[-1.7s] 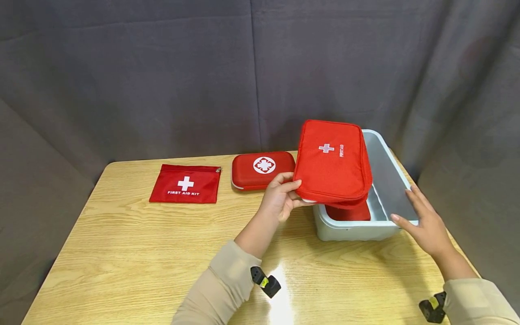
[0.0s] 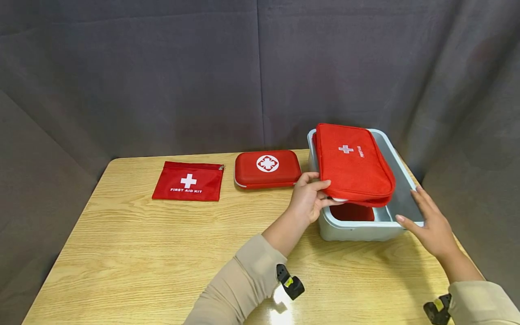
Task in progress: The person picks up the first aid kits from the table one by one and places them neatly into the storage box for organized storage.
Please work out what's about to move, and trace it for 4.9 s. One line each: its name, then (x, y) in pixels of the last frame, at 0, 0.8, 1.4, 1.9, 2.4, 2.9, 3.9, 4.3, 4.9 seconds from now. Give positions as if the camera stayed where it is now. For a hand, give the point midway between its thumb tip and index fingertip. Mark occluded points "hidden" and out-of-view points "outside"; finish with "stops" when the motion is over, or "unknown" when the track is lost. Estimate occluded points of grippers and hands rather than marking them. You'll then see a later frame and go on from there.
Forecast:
large red fabric first aid bag: (353, 163) (355, 169) (354, 175) (353, 176) (353, 177) (353, 178) (350, 185) stops
left hand: (324, 177) (328, 177) (330, 180) (331, 179) (332, 180) (334, 179) (315, 171) (305, 172) (281, 176)

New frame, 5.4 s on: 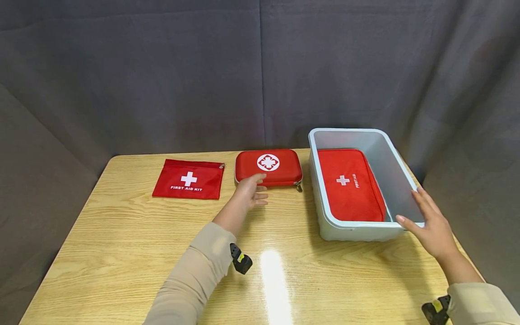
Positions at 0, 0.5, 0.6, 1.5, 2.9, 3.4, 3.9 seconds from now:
left hand: (267, 177) (254, 177) (252, 178) (243, 179) (246, 174) stops

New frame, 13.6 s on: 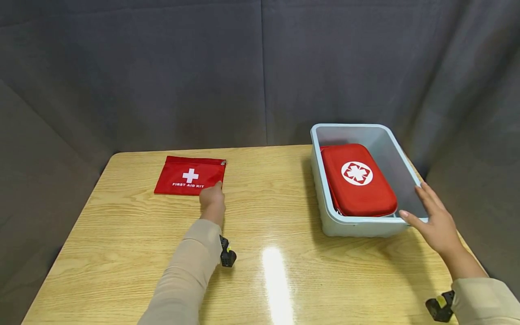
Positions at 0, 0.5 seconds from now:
left hand: (225, 186) (204, 191)

